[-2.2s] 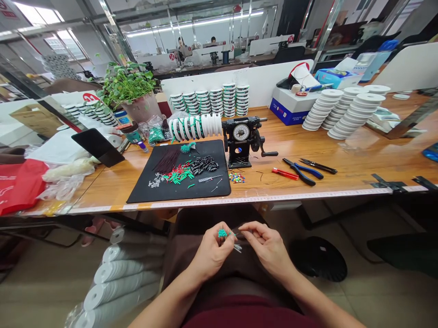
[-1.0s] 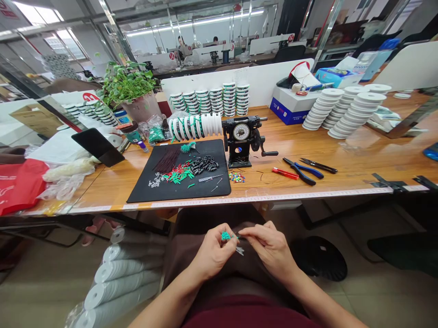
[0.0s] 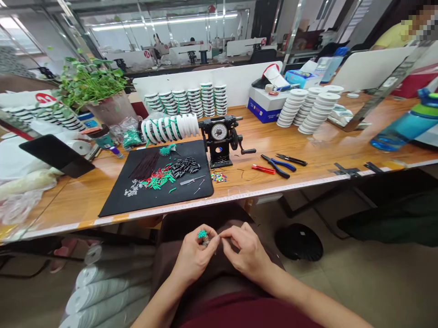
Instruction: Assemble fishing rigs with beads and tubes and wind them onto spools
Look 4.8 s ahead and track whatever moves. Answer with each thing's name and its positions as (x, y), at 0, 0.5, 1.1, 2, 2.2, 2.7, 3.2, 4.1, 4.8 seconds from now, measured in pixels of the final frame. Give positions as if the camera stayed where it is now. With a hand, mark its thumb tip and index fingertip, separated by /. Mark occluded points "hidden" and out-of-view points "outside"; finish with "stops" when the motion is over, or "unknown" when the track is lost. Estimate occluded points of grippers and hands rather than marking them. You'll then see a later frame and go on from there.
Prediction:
bundle of green beads and clear tubes: (203, 236) (187, 232) (208, 234) (207, 241) (207, 242) (212, 245) (209, 243) (163, 236) (194, 233)
thin fishing line with green beads: (220, 236) (235, 222) (229, 225) (223, 239) (222, 239) (220, 246) (223, 244) (236, 227) (218, 238)
left hand: (221, 236)/(217, 242) (209, 234)/(206, 241) (212, 235)/(210, 244) (220, 245)/(212, 253) (220, 245)/(211, 253) (223, 252)/(214, 256) (231, 256)/(223, 245) (189, 238)/(185, 246) (204, 235)/(200, 231)
right hand: (226, 241)/(221, 241) (248, 230)/(241, 224) (235, 224)/(234, 226) (225, 237)/(222, 239) (225, 239)/(222, 241) (222, 248)/(219, 249) (226, 235)/(226, 239) (242, 229)/(239, 229) (220, 241)/(219, 244)

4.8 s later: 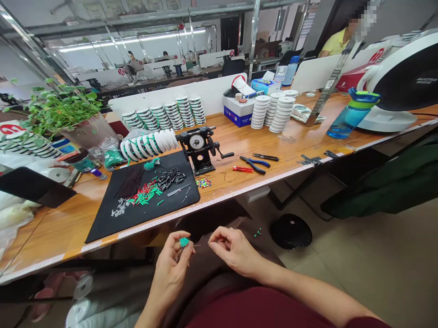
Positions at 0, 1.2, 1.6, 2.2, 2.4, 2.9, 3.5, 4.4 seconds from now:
bundle of green beads and clear tubes: (184, 242) (193, 259) (195, 258) (193, 260) (193, 261) (165, 256) (175, 252) (190, 257)
thin fishing line with green beads: (207, 243) (207, 247) (205, 254) (207, 254) (207, 252) (215, 236) (198, 244) (208, 246)
left hand: (194, 243)/(191, 240) (201, 256)/(208, 274) (203, 257)/(208, 276) (210, 256)/(208, 258) (205, 254)/(205, 262) (187, 251)/(188, 258) (195, 246)/(193, 246) (203, 255)/(201, 267)
right hand: (209, 246)/(209, 249) (211, 246)/(207, 249) (209, 250)/(205, 256) (207, 249)/(208, 254) (206, 248)/(207, 252) (223, 236)/(221, 237) (203, 250)/(198, 250) (208, 246)/(212, 250)

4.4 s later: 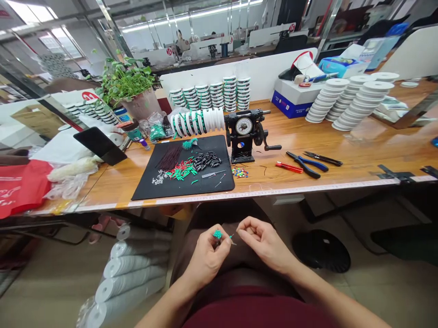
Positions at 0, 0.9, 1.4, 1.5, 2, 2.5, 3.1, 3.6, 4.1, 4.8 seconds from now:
bundle of green beads and clear tubes: (218, 235) (220, 233) (215, 237) (212, 236) (176, 223) (212, 223) (213, 163) (218, 171) (219, 225) (209, 227)
thin fishing line with green beads: (237, 231) (234, 237) (234, 237) (233, 235) (263, 219) (237, 230) (241, 231) (243, 225) (241, 227) (240, 242)
small black tube connector: hidden hidden hidden hidden hidden hidden hidden hidden (238, 225) (234, 233)
left hand: (232, 238)/(227, 248) (233, 241)/(225, 247) (236, 238)/(233, 246) (233, 236)/(232, 243) (200, 226)/(200, 234) (228, 232)/(224, 226) (215, 168)/(211, 166) (222, 177)/(218, 175) (238, 227)/(235, 228) (232, 228)/(232, 232)
right hand: (238, 231)/(239, 236) (239, 237)/(233, 239) (234, 238)/(230, 233) (234, 239)/(229, 233) (265, 220)/(264, 221) (240, 228)/(241, 235) (241, 229)/(244, 238) (244, 224)/(243, 229) (242, 227)/(241, 233) (240, 240)/(245, 247)

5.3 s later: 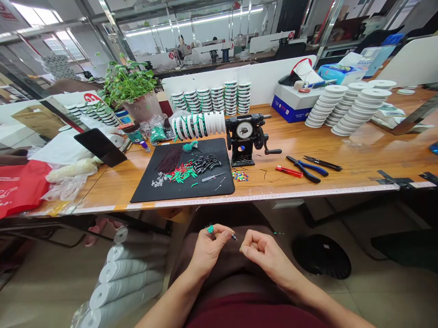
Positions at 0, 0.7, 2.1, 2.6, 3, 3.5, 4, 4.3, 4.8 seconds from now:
bundle of green beads and clear tubes: (211, 230) (213, 231) (222, 229) (232, 238) (223, 233) (222, 233) (224, 234) (226, 233) (215, 240)
thin fishing line with green beads: (241, 250) (239, 244) (244, 232) (237, 236) (238, 233) (237, 234) (236, 235) (239, 234) (236, 238)
left hand: (232, 230)/(232, 235) (235, 232)/(235, 239) (232, 230)/(235, 227) (241, 239)/(248, 245) (237, 234)/(231, 244) (235, 235)/(230, 244) (238, 235)/(230, 244) (239, 235)/(234, 241) (236, 239)/(233, 245)
right hand: (242, 249)/(248, 255) (238, 243)/(243, 252) (244, 231)/(244, 238) (236, 237)/(236, 241) (240, 233)/(238, 234) (244, 232)/(238, 232) (240, 239)/(235, 237) (241, 235)/(237, 236) (238, 238)/(234, 231)

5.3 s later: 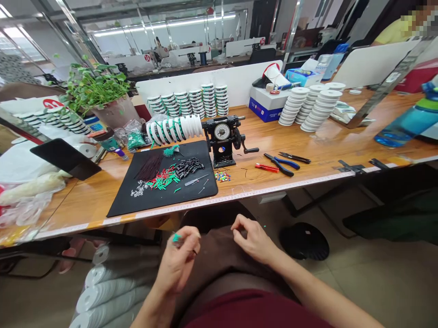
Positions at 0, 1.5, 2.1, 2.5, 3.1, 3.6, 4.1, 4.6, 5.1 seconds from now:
bundle of green beads and clear tubes: (176, 239) (196, 171) stops
black thread snips: (294, 158) (294, 158) (287, 153) (278, 183) (259, 222) (287, 158) (294, 165) stops
thin fishing line with green beads: (232, 230) (237, 227) (229, 233) (229, 236) (230, 237) (226, 242) (228, 247) (221, 241) (219, 244)
left hand: (198, 235)/(199, 241) (237, 219)/(237, 220) (222, 224)/(222, 234) (220, 226)/(221, 235) (227, 231)/(224, 240) (221, 232)/(224, 234) (175, 203)/(177, 205) (135, 182)/(133, 185) (126, 170)/(123, 176)
right hand: (237, 233)/(235, 234) (238, 218)/(235, 221) (293, 156)/(291, 154) (281, 180)/(273, 188) (258, 207)/(260, 218) (283, 169)/(282, 164) (223, 234)/(225, 241) (221, 240)/(223, 247) (219, 243)/(224, 252)

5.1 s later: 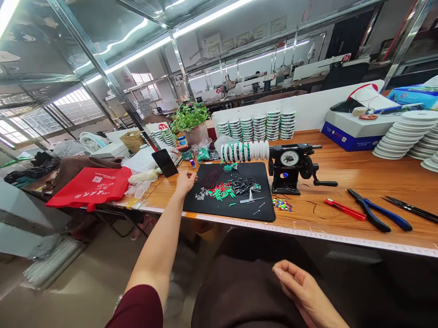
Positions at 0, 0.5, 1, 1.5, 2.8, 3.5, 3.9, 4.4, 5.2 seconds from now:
red lighter: (345, 209) (345, 209) (345, 209) (345, 209) (292, 265) (288, 264) (325, 227) (359, 210) (359, 210)
thin fishing line with green beads: (274, 269) (269, 252) (277, 265) (279, 261) (275, 268) (274, 268) (278, 266) (290, 265) (283, 263)
short dark red cord: (194, 176) (268, 254) (276, 261) (277, 258) (280, 255) (281, 255) (276, 251) (265, 254) (268, 254)
left hand: (198, 172)/(196, 176) (274, 263)/(265, 260) (281, 270)/(280, 271) (283, 272)/(280, 271) (281, 255)/(274, 252) (283, 257)/(272, 248) (280, 254)/(269, 247) (289, 262)/(289, 262) (263, 245)/(262, 247)
right hand: (276, 267)/(277, 280) (274, 254)/(269, 255) (278, 255)/(275, 254) (280, 259)/(280, 264) (290, 251)/(289, 283) (285, 252)/(286, 283) (320, 228)/(315, 227) (281, 252)/(271, 250) (285, 260)/(285, 271)

